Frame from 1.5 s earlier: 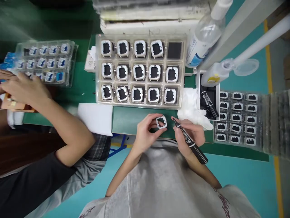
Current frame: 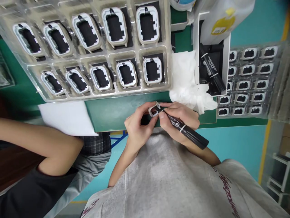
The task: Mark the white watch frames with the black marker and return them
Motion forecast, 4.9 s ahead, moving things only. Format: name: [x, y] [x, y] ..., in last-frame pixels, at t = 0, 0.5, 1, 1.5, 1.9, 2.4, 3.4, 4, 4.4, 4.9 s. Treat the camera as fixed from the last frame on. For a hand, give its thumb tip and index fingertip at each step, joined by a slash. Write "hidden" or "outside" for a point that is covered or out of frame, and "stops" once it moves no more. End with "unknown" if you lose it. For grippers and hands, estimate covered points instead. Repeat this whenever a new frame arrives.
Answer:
black marker: [185, 130] [184, 131] [183, 132] [183, 132] [184, 132] [186, 132] [186, 132] [191, 134] [191, 140] [188, 136]
left hand: [158, 114]/[154, 105] [157, 114]/[155, 105] [157, 113]/[155, 105] [157, 113]/[155, 106] [158, 113]/[155, 105] [160, 116]/[153, 102] [158, 115]/[156, 105] [165, 120]/[154, 104] [164, 122]/[156, 103] [162, 119]/[154, 102]
right hand: [158, 112]/[159, 119] [159, 112]/[159, 120] [159, 112]/[160, 121] [158, 113]/[158, 120] [159, 113]/[160, 120] [160, 113]/[162, 120] [161, 113]/[162, 121] [165, 119]/[167, 122] [164, 124]/[166, 127] [162, 120]/[163, 125]

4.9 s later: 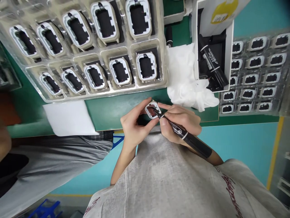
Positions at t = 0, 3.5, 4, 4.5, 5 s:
black marker: [185, 135] [186, 128] [185, 130] [182, 135] [183, 134]
white watch frame: [153, 110] outside stops
left hand: [160, 117]/[152, 100] [159, 112]/[159, 102] [159, 112]/[162, 103] stops
right hand: [158, 118]/[159, 124] [160, 112]/[162, 115] [160, 112]/[160, 116] [160, 112]/[159, 117] [161, 112]/[159, 119]

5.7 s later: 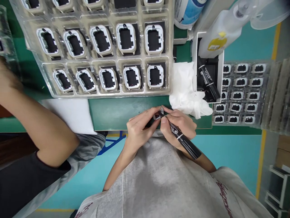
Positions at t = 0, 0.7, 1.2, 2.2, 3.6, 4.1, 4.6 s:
black marker: [182, 137] [184, 138] [184, 136] [185, 138] hidden [192, 133] [192, 132]
white watch frame: [159, 113] [158, 113] [158, 114] [159, 116] [154, 117] outside outside
white watch frame: [94, 3] [94, 3] [94, 3] [94, 3] [94, 3] [94, 3] outside
left hand: [160, 116]/[164, 109] [160, 117]/[162, 108] [160, 117]/[161, 109] [164, 121]/[161, 109] [158, 122]/[157, 108] [130, 9]/outside [108, 15]/outside

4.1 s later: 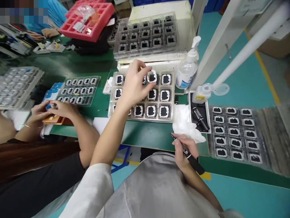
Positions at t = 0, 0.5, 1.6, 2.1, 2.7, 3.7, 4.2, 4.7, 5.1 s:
black marker: [188, 155] [188, 154] [183, 153] [178, 150] [178, 151] [178, 153] [178, 152] [177, 152] [180, 151]
white watch frame: [144, 79] [143, 79] [161, 134] stops
left hand: [154, 84]/[154, 71] [143, 83]/[141, 77] [163, 139]/[163, 129] [163, 139]/[165, 131] [163, 139]/[165, 132] [163, 139]/[165, 133] [163, 139]/[165, 132] [164, 139]/[164, 131] [168, 143]/[163, 130]
right hand: [175, 142]/[177, 143] [175, 140]/[177, 142] [168, 141]/[169, 143] [164, 137]/[164, 139] [165, 138]/[163, 140] [165, 137]/[163, 141] [164, 136]/[163, 142] [163, 138]/[162, 141] [166, 140]/[167, 141]

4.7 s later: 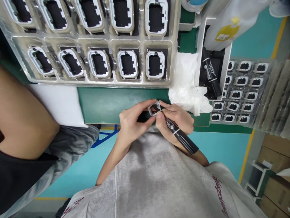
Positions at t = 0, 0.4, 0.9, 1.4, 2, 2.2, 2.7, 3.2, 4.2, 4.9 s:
black marker: [178, 132] [184, 133] [187, 135] [187, 131] [188, 135] [187, 135] [193, 133] [191, 129] [191, 129] [185, 131]
white watch frame: [155, 108] [154, 109] [154, 110] [154, 112] [155, 110] [154, 110] [105, 66] outside stops
left hand: [157, 112]/[157, 102] [162, 117]/[156, 100] [163, 121]/[156, 102] [163, 119]/[155, 103] [162, 119]/[156, 103] [161, 118]/[156, 103] [132, 87]/[89, 33] outside unknown
right hand: [157, 112]/[155, 118] [161, 117]/[164, 120] [165, 120]/[169, 120] [167, 117]/[170, 118] [169, 124]/[169, 123] [166, 120]/[169, 118] [174, 116]/[182, 114] [173, 113]/[178, 112] [173, 112]/[180, 112] unknown

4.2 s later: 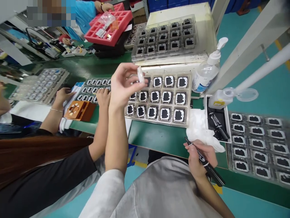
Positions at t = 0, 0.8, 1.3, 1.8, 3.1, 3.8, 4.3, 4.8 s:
black marker: [205, 163] [199, 162] [194, 160] [195, 161] [195, 163] stops
white watch frame: [141, 75] hidden hidden [177, 137] [178, 139] [178, 139] [178, 138] [176, 138]

